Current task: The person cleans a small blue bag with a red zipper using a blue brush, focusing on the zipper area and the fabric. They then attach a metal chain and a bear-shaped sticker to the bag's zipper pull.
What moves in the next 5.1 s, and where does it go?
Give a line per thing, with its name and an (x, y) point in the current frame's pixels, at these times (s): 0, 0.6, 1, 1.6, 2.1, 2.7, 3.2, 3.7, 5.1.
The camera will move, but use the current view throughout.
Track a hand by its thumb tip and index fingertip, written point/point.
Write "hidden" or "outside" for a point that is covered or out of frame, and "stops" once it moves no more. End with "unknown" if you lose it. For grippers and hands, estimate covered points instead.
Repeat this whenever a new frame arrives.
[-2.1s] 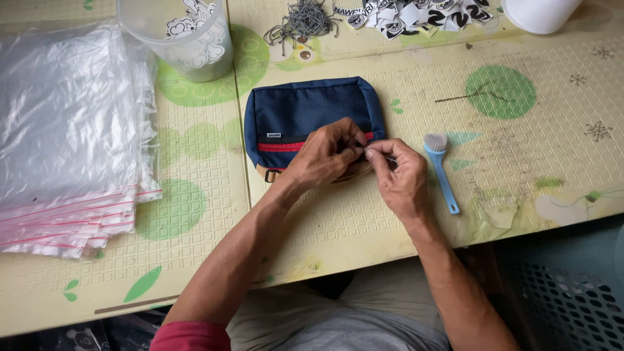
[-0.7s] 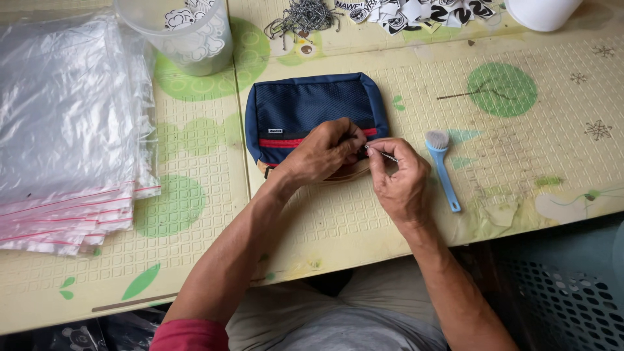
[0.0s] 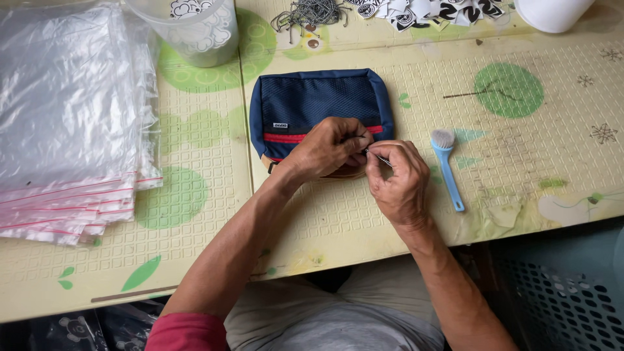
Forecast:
left hand: (367, 141)/(371, 143) (365, 140)/(369, 143) (369, 141)/(371, 144) (358, 147)/(371, 134) (361, 154)/(375, 130) (363, 154)/(368, 135) (361, 154)/(364, 141) (364, 152)/(366, 142) (362, 155)/(361, 144)
right hand: (372, 150)/(371, 153) (369, 149)/(366, 153) (368, 151)/(368, 153) (370, 150)/(368, 151) (371, 151)/(369, 152) (380, 144)/(372, 147) (378, 160)/(380, 152) (382, 159)/(372, 152) (370, 159)/(370, 155)

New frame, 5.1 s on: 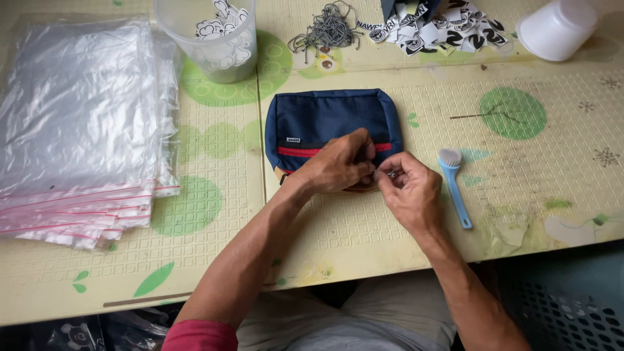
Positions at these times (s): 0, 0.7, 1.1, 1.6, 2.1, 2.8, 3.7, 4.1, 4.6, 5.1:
small metal chain: (385, 174) (386, 174) (387, 172) (387, 174) (381, 172) (381, 171) (387, 172) (388, 169) (386, 160) (383, 162)
brown and white bear-shaped sticker: hidden hidden hidden hidden hidden hidden (367, 156) (376, 150) (386, 156) (383, 161)
left hand: (373, 170)/(372, 160) (376, 169)/(379, 160) (376, 168)/(376, 157) (375, 152)/(372, 145) outside (220, 41)/(193, 15) (360, 161)/(372, 139) (369, 158)/(378, 146) (372, 163)/(384, 160) (371, 168)/(382, 167)
right hand: (380, 175)/(380, 170) (380, 172)/(383, 169) (380, 171)/(384, 167) (381, 174)/(383, 171) (378, 172)/(381, 173) (379, 172)/(383, 172) (380, 171)/(383, 169) (380, 168)/(385, 166) (384, 163)/(390, 161) (382, 164)/(389, 161)

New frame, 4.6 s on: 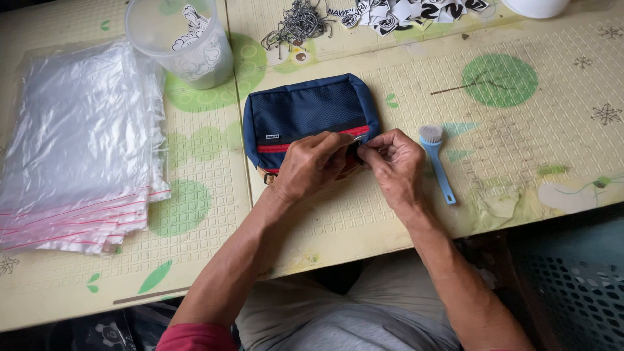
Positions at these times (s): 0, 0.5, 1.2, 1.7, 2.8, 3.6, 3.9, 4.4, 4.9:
small metal chain: (363, 144) (360, 147) (360, 147) (362, 148) (370, 156) (363, 152) (357, 154) (359, 152) (366, 156)
brown and white bear-shaped sticker: (354, 140) (352, 145) (350, 147) (349, 154) (352, 162) (349, 169) (340, 161) (350, 137) (348, 133)
left hand: (342, 149)/(352, 144) (341, 154)/(350, 152) (340, 155)/(350, 152) (346, 165)/(354, 156) (356, 153)/(356, 141) (359, 154)/(353, 156) (357, 188)/(341, 140) (342, 169)/(347, 151) (351, 159)/(352, 152)
right hand: (361, 148)/(366, 145) (359, 149)/(366, 145) (359, 149)/(367, 146) (360, 149)/(365, 144) (363, 153)/(364, 149) (358, 154)/(363, 147) (359, 154)/(365, 148) (362, 155)/(361, 151) (379, 151)/(368, 141)

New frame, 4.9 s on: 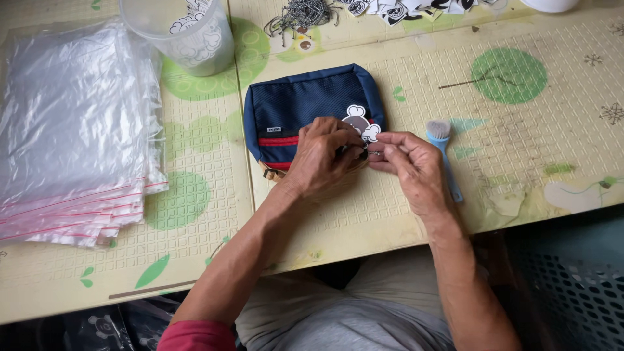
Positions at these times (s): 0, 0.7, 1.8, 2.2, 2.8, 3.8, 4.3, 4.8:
right hand: (388, 147)/(377, 136) (371, 154)/(377, 142) (372, 145)/(380, 135) (372, 154)/(381, 139) (368, 156)/(382, 146) (370, 150)/(379, 143) (368, 149)/(369, 139) (364, 146)/(366, 139)

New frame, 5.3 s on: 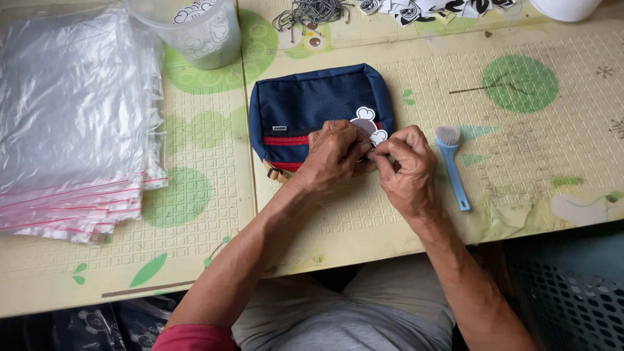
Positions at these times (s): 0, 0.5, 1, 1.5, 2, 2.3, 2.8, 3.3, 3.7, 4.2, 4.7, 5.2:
small metal chain: (371, 152) (373, 155) (372, 156) (372, 157) (373, 150) (371, 149) (371, 148) (371, 149) (372, 151) (376, 150) (384, 149) (378, 149)
left hand: (368, 147)/(364, 150) (369, 153)/(366, 151) (368, 158)/(363, 152) (362, 151)/(361, 150) (363, 151)/(361, 150) (362, 153)/(362, 153) (365, 156)/(363, 154) (362, 154)/(359, 153) (364, 151)/(362, 152) (373, 161)/(380, 142) (388, 166)/(380, 145) (378, 154)/(375, 150)
right hand: (371, 148)/(377, 153) (374, 148)/(378, 156) (377, 156)/(376, 159) (373, 159)/(381, 153) (379, 149)/(379, 145) (375, 150)/(377, 145) (375, 149)/(375, 143) (378, 150)/(375, 147) (376, 152)/(377, 150) (383, 149)/(380, 147) (388, 147)/(388, 143) (380, 153)/(380, 150)

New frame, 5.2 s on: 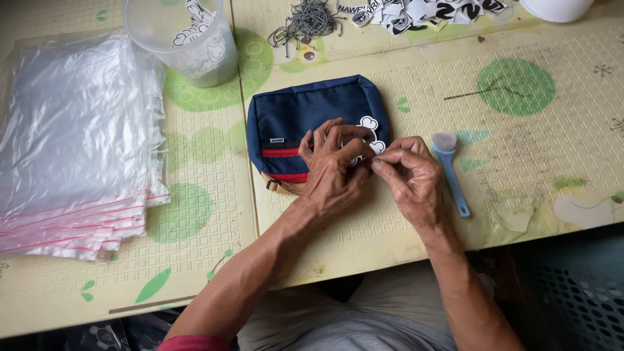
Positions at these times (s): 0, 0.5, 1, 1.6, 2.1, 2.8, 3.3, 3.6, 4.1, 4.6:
left hand: (374, 163)/(371, 159) (367, 167)/(369, 162) (367, 166)/(369, 161) (365, 166)/(368, 154) (364, 165)/(337, 110) (350, 147)/(357, 125) (353, 150)/(335, 115) (352, 150)/(340, 133) (354, 154)/(338, 123) (275, 119)/(251, 96)
right hand: (375, 162)/(375, 160) (373, 164)/(373, 166) (377, 160)/(375, 161) (375, 163)/(374, 165) (386, 157)/(386, 159) (379, 141)/(377, 141) (372, 125)/(367, 125) (358, 147)/(353, 128) (356, 145)/(352, 130) (378, 21)/(372, 25)

